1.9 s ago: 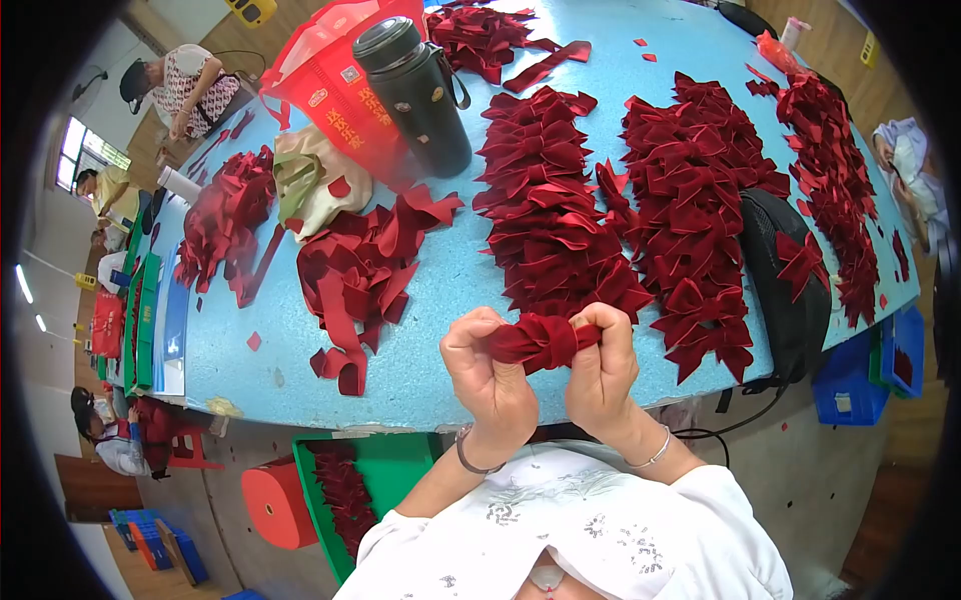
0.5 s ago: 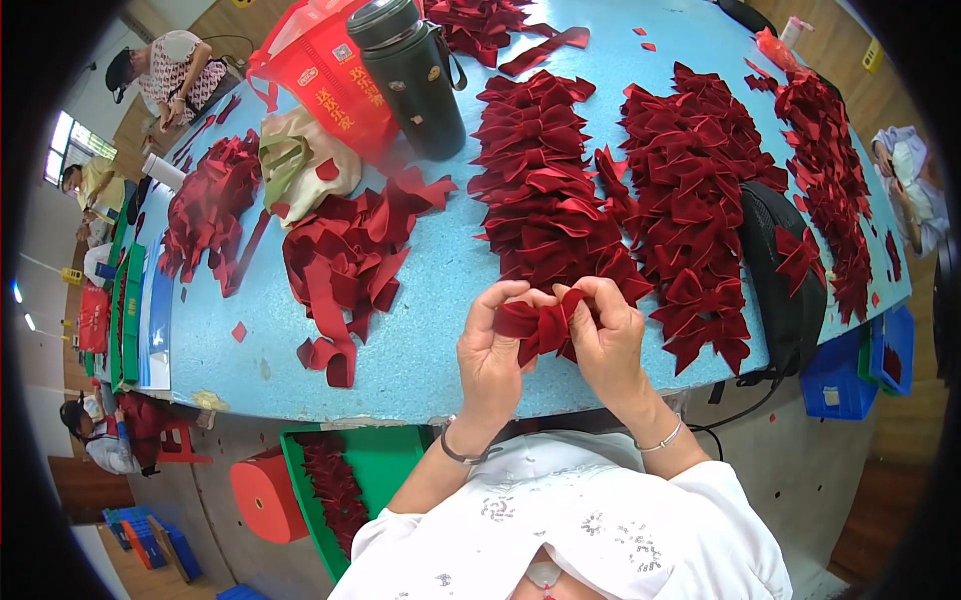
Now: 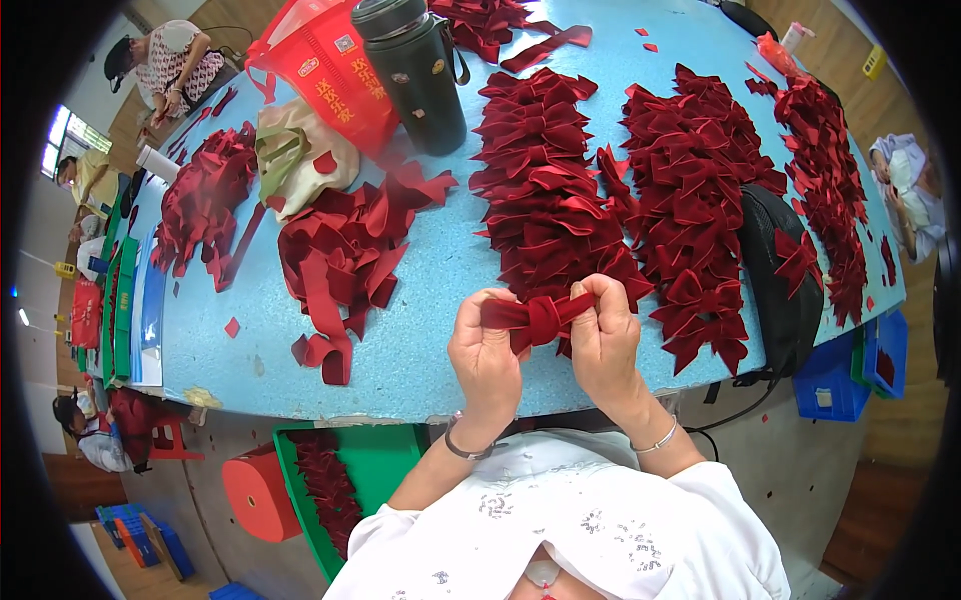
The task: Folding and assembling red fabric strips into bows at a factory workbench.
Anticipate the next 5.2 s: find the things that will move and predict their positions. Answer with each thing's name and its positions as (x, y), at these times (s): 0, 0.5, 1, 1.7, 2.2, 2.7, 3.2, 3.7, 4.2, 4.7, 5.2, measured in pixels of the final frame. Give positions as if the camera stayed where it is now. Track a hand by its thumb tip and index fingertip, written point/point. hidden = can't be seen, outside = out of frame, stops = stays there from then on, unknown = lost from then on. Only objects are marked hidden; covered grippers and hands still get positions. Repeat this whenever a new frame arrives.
red velvet ribbon bow: (541, 318) (542, 323) (546, 330) (544, 317) (563, 323) (524, 309) (503, 306) (513, 313) (500, 313) (523, 324) (541, 353)
left hand: (501, 304)/(512, 296) (490, 312)/(491, 291) (526, 326)/(549, 304) (499, 313)/(492, 294) (511, 325)/(521, 298) (484, 300)/(489, 283) (459, 296)/(465, 278) (466, 307)/(475, 284) (445, 294)/(453, 283) (462, 296)/(472, 287) (485, 305)/(501, 298)
right hand: (574, 293)/(577, 288) (587, 301)/(588, 285) (564, 290)/(572, 306) (582, 288)/(577, 288) (583, 293)/(585, 291) (549, 285)/(556, 270) (518, 286)/(530, 284) (537, 301)/(546, 301) (578, 287)/(573, 272) (567, 317)/(569, 286) (585, 367)/(573, 346)

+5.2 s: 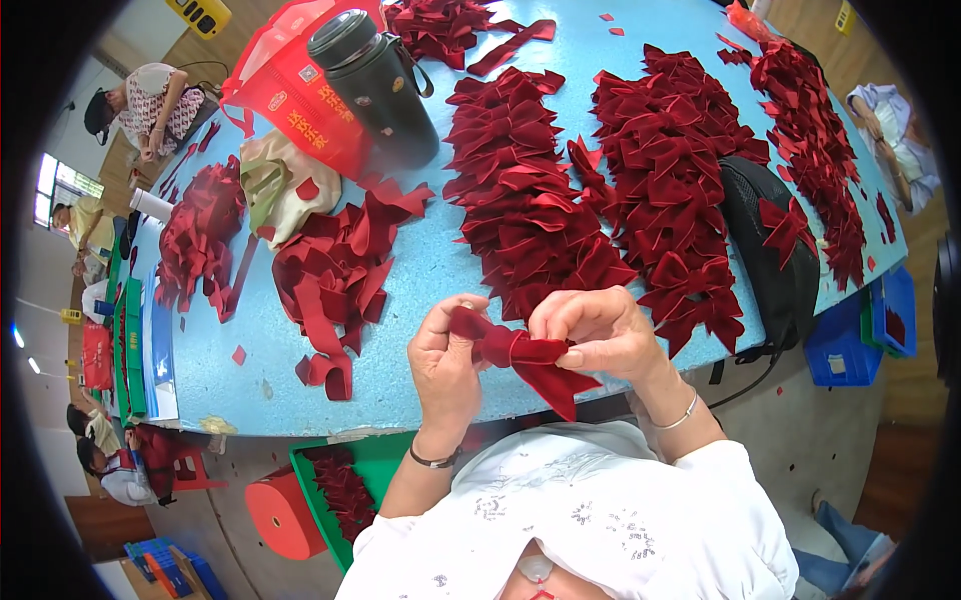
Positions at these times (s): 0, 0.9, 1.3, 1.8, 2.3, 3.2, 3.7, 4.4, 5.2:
red velvet ribbon bow: (522, 352) (536, 351) (537, 347) (538, 357) (524, 333) (503, 326) (516, 325) (525, 328) (509, 332)
left hand: (465, 311)/(482, 302) (478, 308)/(496, 301) (483, 309)/(499, 305) (485, 315)/(502, 309) (462, 313)/(477, 303) (456, 320)/(462, 307) (470, 319)/(475, 308) (488, 323)/(489, 325) (487, 338)/(478, 326)
right hand: (566, 362)/(552, 343) (583, 337)/(575, 327) (571, 334)/(573, 312) (584, 344)/(563, 313) (590, 296)/(576, 270) (551, 319)/(538, 285) (551, 303)/(546, 274) (552, 290)/(553, 273) (547, 301)/(533, 287)

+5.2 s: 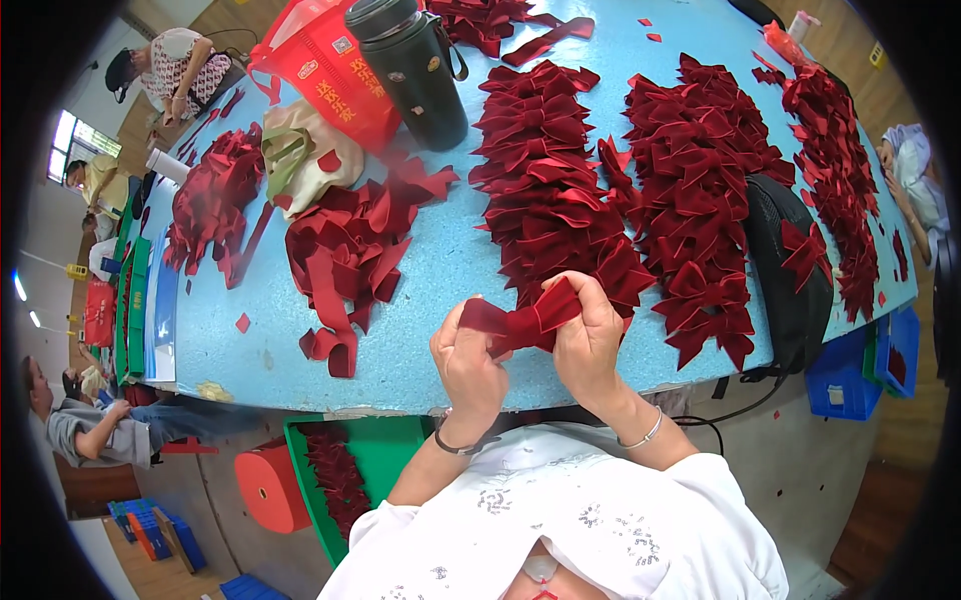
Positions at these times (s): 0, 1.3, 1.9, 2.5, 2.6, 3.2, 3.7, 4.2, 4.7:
red velvet ribbon bow: (522, 324) (509, 331) (512, 322) (494, 350) (491, 346) (461, 322) (445, 351) (450, 355) (429, 377)
left hand: (499, 328)/(491, 315) (463, 298)/(477, 335) (465, 280)/(479, 329) (497, 312)/(485, 311) (488, 316)/(475, 307) (459, 334)/(463, 307) (449, 343)/(457, 325) (454, 375)/(455, 348) (435, 379)/(446, 365)
right hand: (564, 297)/(551, 282) (538, 296)/(535, 291) (544, 293)/(546, 284) (500, 361)/(483, 339) (495, 359)/(482, 340) (469, 337)/(474, 319) (475, 320)/(470, 303) (479, 352)/(472, 330) (482, 389)/(471, 372)

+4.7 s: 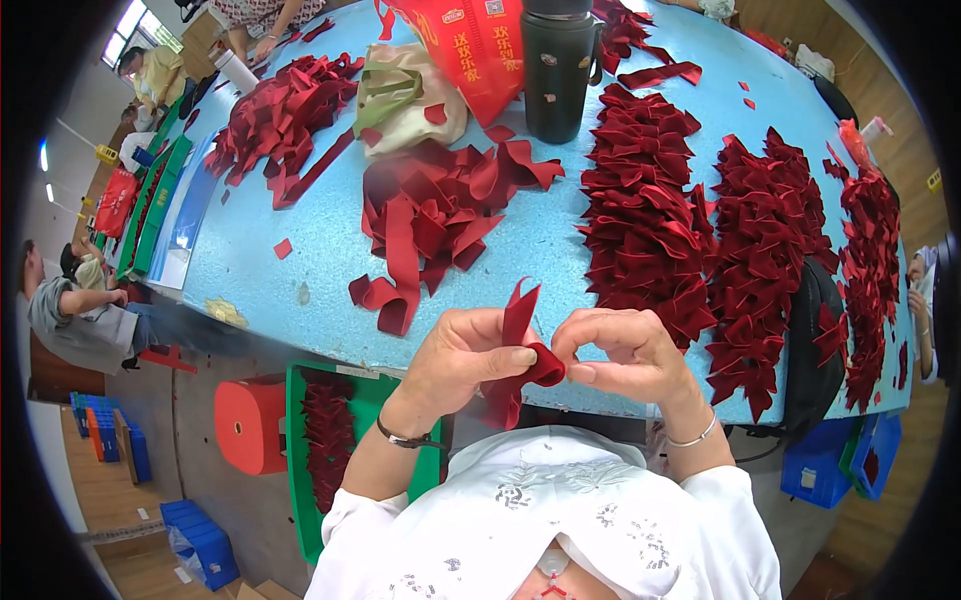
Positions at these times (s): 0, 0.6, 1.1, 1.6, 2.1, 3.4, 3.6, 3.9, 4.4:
red velvet ribbon bow: (521, 355) (532, 363) (535, 370) (539, 382) (530, 375) (553, 404) (558, 410) (559, 408) (552, 413)
left hand: (530, 359)/(539, 348) (536, 348)/(544, 343) (543, 373)/(541, 370) (544, 392)/(534, 391) (528, 365)/(536, 361) (540, 412)/(554, 396) (536, 418)/(553, 403) (540, 411)/(554, 398) (543, 419)/(552, 403)
right hand: (572, 379)/(568, 361) (569, 376)/(569, 366) (580, 360)/(581, 353) (572, 367)/(573, 360) (571, 362)/(568, 364) (581, 395)/(592, 386) (581, 396)/(592, 387) (580, 400)/(592, 391) (571, 413)/(577, 399)

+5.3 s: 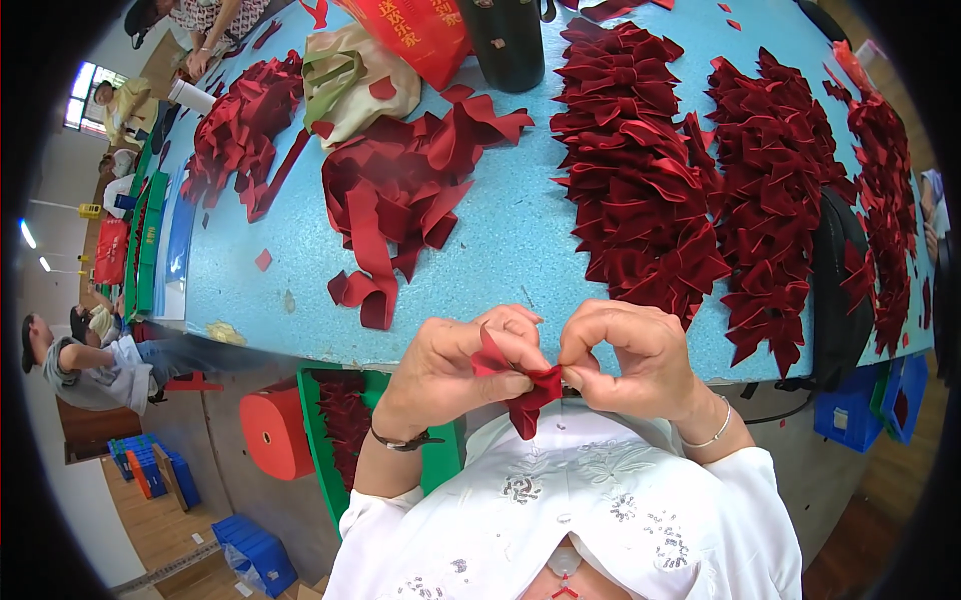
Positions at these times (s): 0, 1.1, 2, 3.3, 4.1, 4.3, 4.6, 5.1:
red velvet ribbon bow: (532, 387) (530, 358) (537, 343) (557, 333) (543, 339) stops
left hand: (534, 394)/(531, 376) (516, 337)/(532, 325) (508, 318)/(526, 307) (562, 336)/(562, 297) (537, 337)/(535, 280) (542, 339)/(540, 278) (547, 337)/(540, 276) (546, 331)/(548, 275)
right hand: (578, 368)/(577, 361) (564, 333)/(558, 320) (575, 338)/(578, 318) (597, 311)/(585, 303) (597, 324)/(586, 311) (599, 324)/(588, 316) (577, 315)/(578, 312) (582, 313)/(583, 306)

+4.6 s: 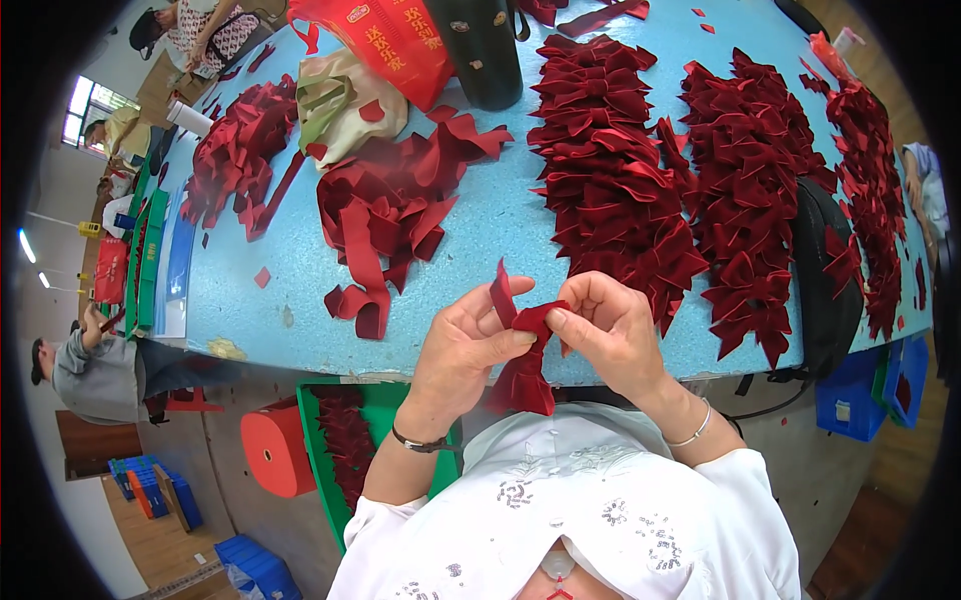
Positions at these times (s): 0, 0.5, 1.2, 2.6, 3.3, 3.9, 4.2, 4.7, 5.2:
red velvet ribbon bow: (529, 342) (526, 344) (529, 357) (578, 299) (624, 291) (621, 317) (562, 316) (544, 317) (536, 323)
left hand: (528, 336)/(521, 281) (527, 329)/(529, 279) (529, 342)/(543, 296) (576, 333)/(585, 267) (629, 310)/(632, 249) (606, 332)/(611, 271) (558, 316)/(564, 261) (537, 304)/(548, 267) (531, 302)/(549, 271)
right hand: (556, 314)/(558, 312) (562, 313)/(563, 306) (576, 330)/(568, 319) (595, 305)/(575, 295) (644, 293)/(621, 284) (646, 325)/(626, 301) (629, 303)/(596, 288) (598, 295)/(575, 291) (595, 296)/(576, 305)

